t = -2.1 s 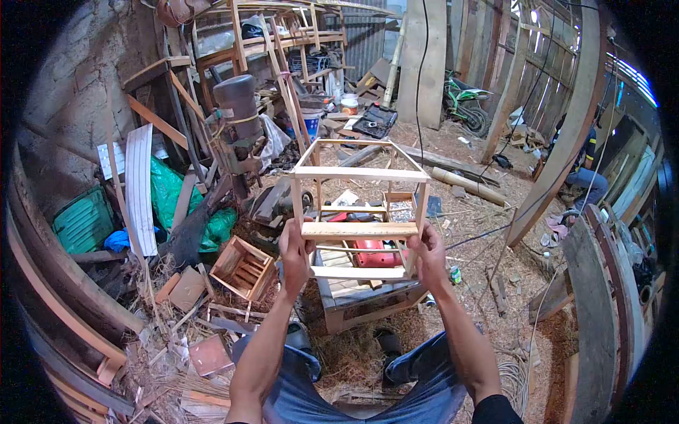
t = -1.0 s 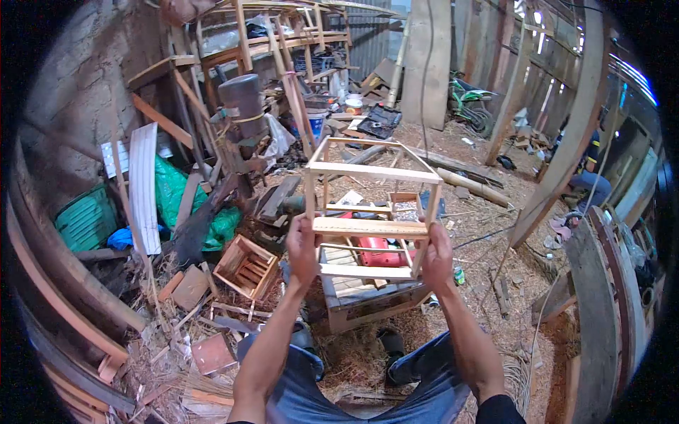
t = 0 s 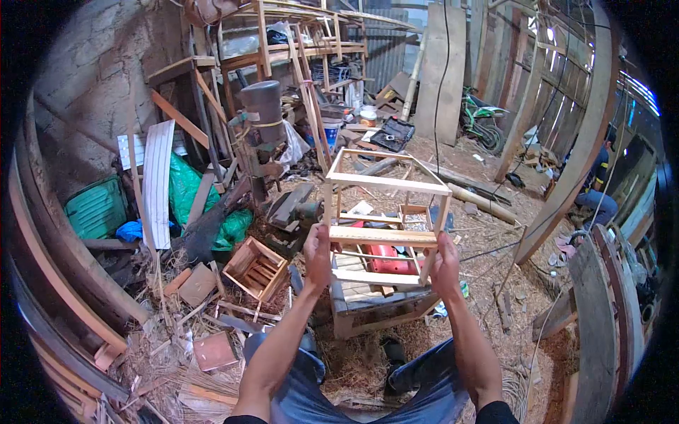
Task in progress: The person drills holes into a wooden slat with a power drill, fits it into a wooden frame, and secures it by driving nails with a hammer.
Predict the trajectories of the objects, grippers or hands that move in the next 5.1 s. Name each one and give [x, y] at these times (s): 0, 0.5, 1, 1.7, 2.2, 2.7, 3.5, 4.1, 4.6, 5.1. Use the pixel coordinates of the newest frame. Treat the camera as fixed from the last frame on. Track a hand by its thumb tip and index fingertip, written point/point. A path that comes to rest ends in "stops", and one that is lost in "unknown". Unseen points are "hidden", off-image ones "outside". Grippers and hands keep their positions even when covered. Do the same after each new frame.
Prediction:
open wooden box frame: [385, 215] [387, 214] [383, 214] [375, 204] [365, 202] [380, 182] [380, 202] [301, 196] [240, 230] [225, 244]
wooden slat: [383, 236] [386, 234] [382, 233] [374, 223] [364, 221] [379, 197] [380, 206] [302, 207] [238, 231] [220, 220]
left hand: [321, 224]/[334, 228] [333, 229]/[339, 226] [329, 226]/[335, 228] [315, 219]/[323, 216] [292, 221]/[299, 221] [316, 188]/[322, 187] [320, 209]/[320, 199] [234, 179]/[224, 153] [186, 184]/[178, 169] [220, 233]/[211, 233]
right hand: [441, 232]/[428, 231] [432, 238]/[428, 232] [430, 235]/[429, 227] [428, 226]/[421, 216] [434, 221]/[425, 211] [440, 205]/[430, 199] [439, 217]/[446, 201] [378, 205]/[428, 157] [299, 240]/[307, 209] [251, 257]/[270, 232]

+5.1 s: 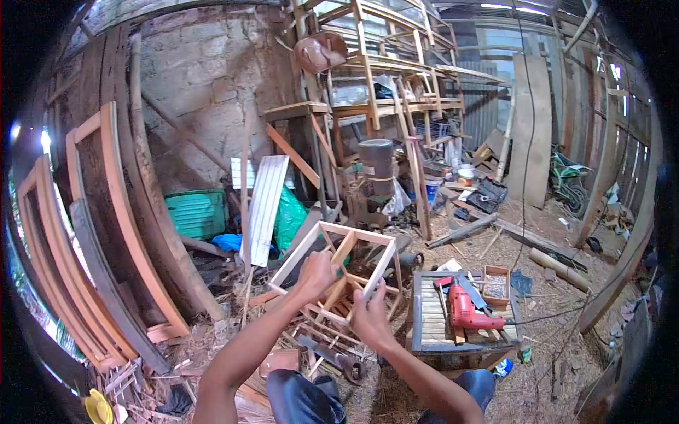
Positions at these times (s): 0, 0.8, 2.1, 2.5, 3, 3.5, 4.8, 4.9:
open wooden box frame: [342, 273] [362, 299] [355, 330] [363, 319] [350, 312] [362, 265] [420, 264] [420, 264]
wooden slat: [342, 254] [370, 274] [360, 301] [365, 290] [351, 268] [362, 271] [420, 296] [418, 297]
left hand: [337, 264]/[329, 262] [352, 259]/[352, 250] [316, 282]/[321, 299] [312, 277]/[321, 291] [294, 261]/[297, 269] [308, 282]/[305, 271] [385, 261]/[389, 267] [382, 263]/[386, 269]
right hand: [364, 287]/[382, 271] [402, 287]/[397, 283] [404, 287]/[400, 303] [418, 278]/[410, 290] [412, 263]/[403, 268] [426, 264]/[420, 254] [472, 328]/[474, 300] [475, 324]/[478, 300]

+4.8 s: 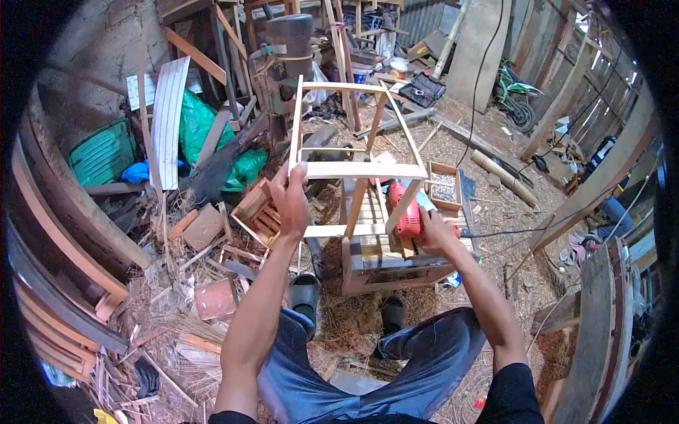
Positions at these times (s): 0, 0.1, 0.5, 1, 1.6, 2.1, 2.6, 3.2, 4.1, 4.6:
open wooden box frame: [352, 159] [352, 160] [354, 169] [364, 177] stops
wooden slat: [356, 207] [353, 207] [354, 216] [378, 214] [368, 217] stops
red power drill: [407, 212] [408, 212] [450, 189] [549, 177] [466, 175] [483, 195] [461, 201] [464, 196] [440, 145] [440, 150]
left hand: [299, 159]/[306, 167] [295, 161]/[302, 170] [300, 170]/[308, 179] [336, 162]/[339, 169] [352, 176]/[346, 165] [363, 180]/[369, 168] [369, 185]/[371, 176] [369, 185]/[373, 177] [366, 184]/[367, 174] [364, 187]/[368, 145]
right hand: [423, 239]/[423, 205] [424, 233]/[426, 204] [452, 209]/[458, 203] [535, 167]/[526, 156] [491, 185]/[483, 168] [502, 202]/[496, 189] [496, 196]/[492, 177] [499, 198]/[492, 174] [462, 139]/[457, 128] [457, 144]/[450, 128]

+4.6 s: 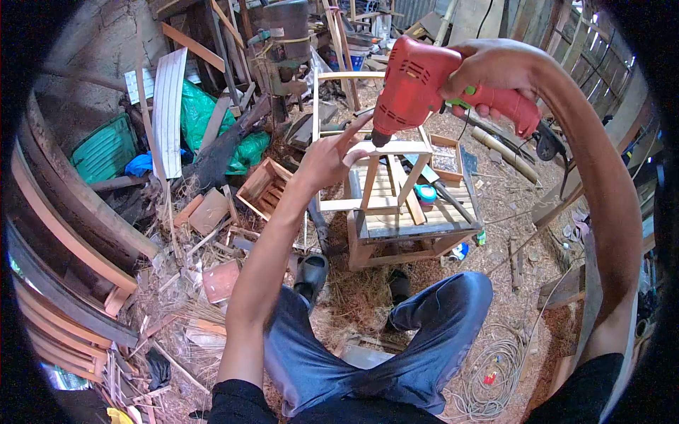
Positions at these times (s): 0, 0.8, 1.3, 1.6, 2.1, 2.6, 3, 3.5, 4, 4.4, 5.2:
open wooden box frame: [369, 143] [369, 145] [371, 144] [370, 141] [364, 140] [331, 140] [337, 135] [322, 118] [325, 112] [347, 126] [349, 143]
wooden slat: [369, 183] [370, 184] [372, 183] [371, 183] [374, 178] [337, 150] [344, 151] [322, 122] [323, 123] [339, 166] [352, 182]
red power drill: [424, 83] [417, 86] [418, 85] [432, 80] [497, 122] [432, 161] [405, 180] [405, 180] [412, 189] stops
left hand: [365, 151]/[366, 110] [366, 152]/[364, 108] [369, 153]/[367, 108] [363, 152]/[363, 123] [386, 150]/[380, 120] [308, 117]/[297, 97] [313, 121]/[302, 100] [258, 111]/[262, 103] [277, 152]/[284, 151] [341, 129]/[339, 93] [348, 153]/[343, 133]
right hand: [448, 96]/[441, 86] [439, 93]/[432, 76] [442, 95]/[436, 84] [452, 91]/[452, 90] [496, 146]/[504, 130] [443, 184]/[443, 158] [418, 188]/[408, 170] [412, 198]/[413, 171] [371, 92]/[372, 77] [367, 127]/[360, 109] [414, 202]/[414, 178]

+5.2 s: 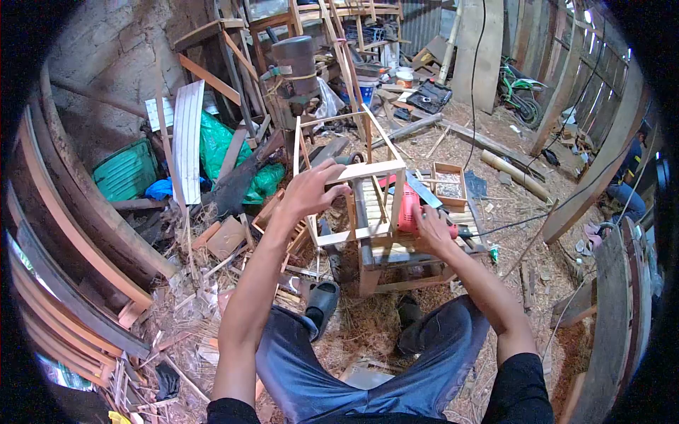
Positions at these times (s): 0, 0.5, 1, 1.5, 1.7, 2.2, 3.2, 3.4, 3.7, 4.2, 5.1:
open wooden box frame: [348, 176] [347, 174] [356, 183] [360, 184] [360, 185] [357, 188] [363, 186] stops
wooden slat: [351, 212] [352, 196] [356, 223] [362, 230] [361, 230] [359, 230] [362, 228] stops
red power drill: [412, 212] [421, 202] [478, 162] [461, 130] [429, 137] [409, 144] [414, 144] [415, 143] [412, 147] [410, 148] [387, 148]
left hand: [347, 186]/[343, 167] [337, 164]/[330, 146] [358, 192]/[350, 172] [368, 207]/[356, 187] [370, 208]/[358, 188] [365, 204]/[357, 187] [361, 201]/[358, 187] [366, 204]/[363, 186] stops
right hand: [417, 229]/[416, 206] [428, 218]/[433, 200] [481, 171]/[478, 174] [479, 137]/[471, 132] [452, 144]/[447, 135] [432, 144]/[431, 138] [441, 146]/[439, 138] [441, 146]/[440, 136] [439, 143]/[442, 145] [437, 154]/[437, 141] [410, 152]/[417, 150]

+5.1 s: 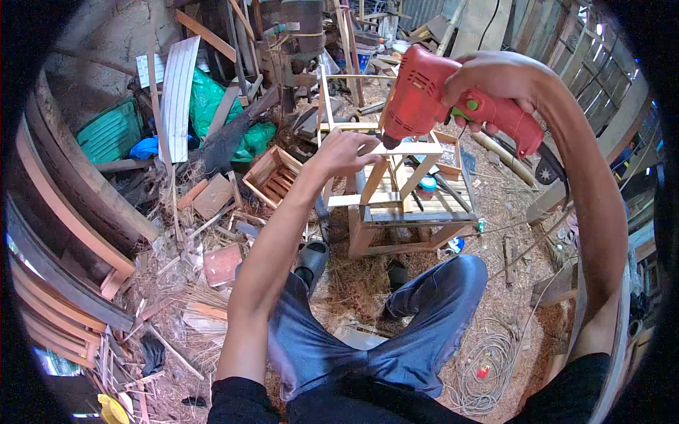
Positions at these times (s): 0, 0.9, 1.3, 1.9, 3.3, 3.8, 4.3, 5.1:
open wooden box frame: [377, 138] [378, 140] [378, 136] [344, 140] [356, 88] [373, 87] [352, 99] [321, 108]
wooden slat: [373, 180] [373, 181] [374, 180] [342, 157] [352, 101] [365, 119] [404, 111] [356, 100]
red power drill: [430, 93] [426, 95] [490, 66] [464, 148] [402, 181] stops
left hand: [382, 157]/[378, 141] [379, 158]/[374, 141] [382, 156]/[372, 142] [321, 116]/[313, 111] [275, 95]/[292, 110] [294, 108]/[313, 111] [370, 94]/[372, 92] [327, 46]/[319, 81]
right hand: [447, 102]/[448, 103] [438, 101]/[443, 106] [513, 75]/[498, 74] [467, 172]/[480, 141] [411, 180]/[419, 157] [434, 122]/[424, 110] [425, 125]/[416, 128] [392, 136]/[380, 133]

